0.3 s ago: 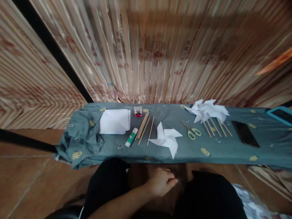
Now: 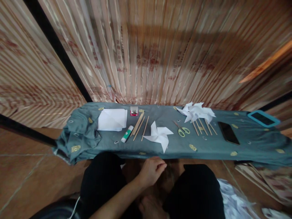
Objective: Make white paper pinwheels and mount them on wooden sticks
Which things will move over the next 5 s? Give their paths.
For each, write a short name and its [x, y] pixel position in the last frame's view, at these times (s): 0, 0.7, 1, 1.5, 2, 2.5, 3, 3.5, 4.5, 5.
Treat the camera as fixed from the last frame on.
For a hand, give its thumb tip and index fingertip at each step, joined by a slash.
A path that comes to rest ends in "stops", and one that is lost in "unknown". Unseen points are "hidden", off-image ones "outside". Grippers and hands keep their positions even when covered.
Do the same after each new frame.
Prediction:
white paper pinwheel: [159, 135] [158, 133] [157, 134] [157, 134] [158, 134] [160, 135] [160, 135] [162, 133] [131, 115] [109, 108]
left hand: [164, 164]/[165, 170] [160, 162]/[162, 168] [161, 164]/[164, 168] [162, 165]/[164, 169] [162, 166]/[164, 170] [161, 158]/[162, 161] [159, 152]/[156, 148] [147, 142]/[149, 141] [132, 120]/[132, 119] [110, 111]/[108, 110]

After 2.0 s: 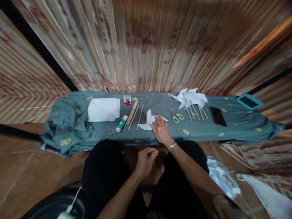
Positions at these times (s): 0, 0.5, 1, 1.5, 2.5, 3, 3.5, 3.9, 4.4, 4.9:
white paper pinwheel: [152, 122] [155, 123] [154, 123] [156, 121] [123, 104] [95, 96] [94, 94] [94, 94] [92, 95] [105, 99]
left hand: [157, 151]/[159, 154] [156, 144]/[157, 147] [154, 139]/[151, 135] [142, 130]/[144, 129] [123, 108]/[123, 108] [97, 100]/[95, 99] [96, 97]/[96, 97] [96, 97]/[96, 98] [95, 97]/[95, 97] [107, 101]/[105, 101]
right hand: [151, 125]/[152, 124] [162, 119]/[159, 118] [161, 126]/[164, 118] [164, 120]/[166, 115] [156, 114]/[155, 115] [131, 103]/[128, 104] [127, 102]/[127, 102] [126, 102]/[126, 101] [126, 101]/[126, 103] [149, 120]/[149, 121]

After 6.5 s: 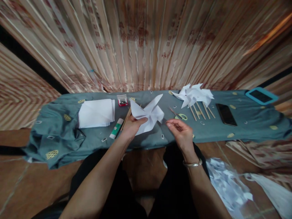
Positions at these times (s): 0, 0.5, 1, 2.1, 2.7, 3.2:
white paper pinwheel: [148, 114] [161, 123] [163, 124] [159, 125] [158, 126] [158, 127]
small metal thumbtack: [166, 122] [165, 125] [165, 125] [161, 127] [159, 128] [160, 129]
left hand: [150, 119]/[147, 115] [162, 128]/[159, 125] [166, 129]/[162, 126] [162, 129]/[161, 126] [161, 129]/[158, 127] [161, 130]/[157, 127]
right hand: [167, 124]/[167, 123] [167, 127]/[165, 128] [167, 127]/[166, 128] [163, 128]/[162, 129] [161, 128]/[175, 112] [162, 129]/[170, 114]

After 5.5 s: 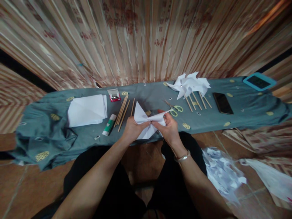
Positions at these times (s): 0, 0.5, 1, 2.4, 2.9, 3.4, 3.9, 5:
white paper pinwheel: [150, 121] [148, 122] [155, 119] [159, 131] [158, 142] [181, 145] [192, 145] [192, 139]
wooden stick: [124, 116] [124, 116] [124, 116] [136, 112] [157, 116] [178, 121] [196, 123] [192, 121]
left hand: [152, 123]/[149, 121] [150, 125]/[148, 124] [143, 123]/[142, 115] [142, 103]/[141, 101] [164, 112]/[162, 109] [175, 125]/[178, 122] [182, 129]/[179, 130] [181, 130]/[176, 132]
right hand: [152, 122]/[157, 112] [150, 123]/[156, 113] [156, 121]/[162, 111] [165, 133]/[168, 117] [166, 140]/[172, 118] [199, 150]/[224, 110] [211, 149]/[239, 104] [207, 142]/[235, 105]

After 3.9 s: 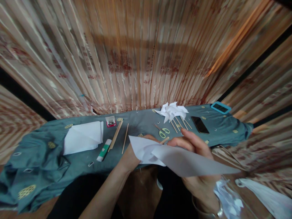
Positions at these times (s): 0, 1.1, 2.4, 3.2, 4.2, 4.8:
white paper pinwheel: [164, 156] [165, 153] [139, 145] [134, 144] [137, 144] [134, 153]
wooden stick: [163, 142] [164, 141] [130, 170] [126, 169] [129, 170] [131, 188]
left hand: [159, 146]/[160, 148] [160, 148]/[159, 150] [141, 152]/[140, 152] [135, 151]/[135, 151] [138, 153]/[137, 152] [138, 169]/[140, 171]
right hand: [174, 157]/[182, 131] [173, 153]/[182, 131] [142, 144]/[145, 135] [135, 145]/[135, 140] [137, 143]/[138, 140] [135, 153]/[135, 142]

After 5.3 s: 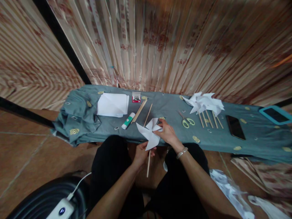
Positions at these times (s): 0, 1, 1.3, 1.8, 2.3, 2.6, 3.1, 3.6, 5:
right hand: [155, 131]/[158, 119] [154, 130]/[153, 132] stops

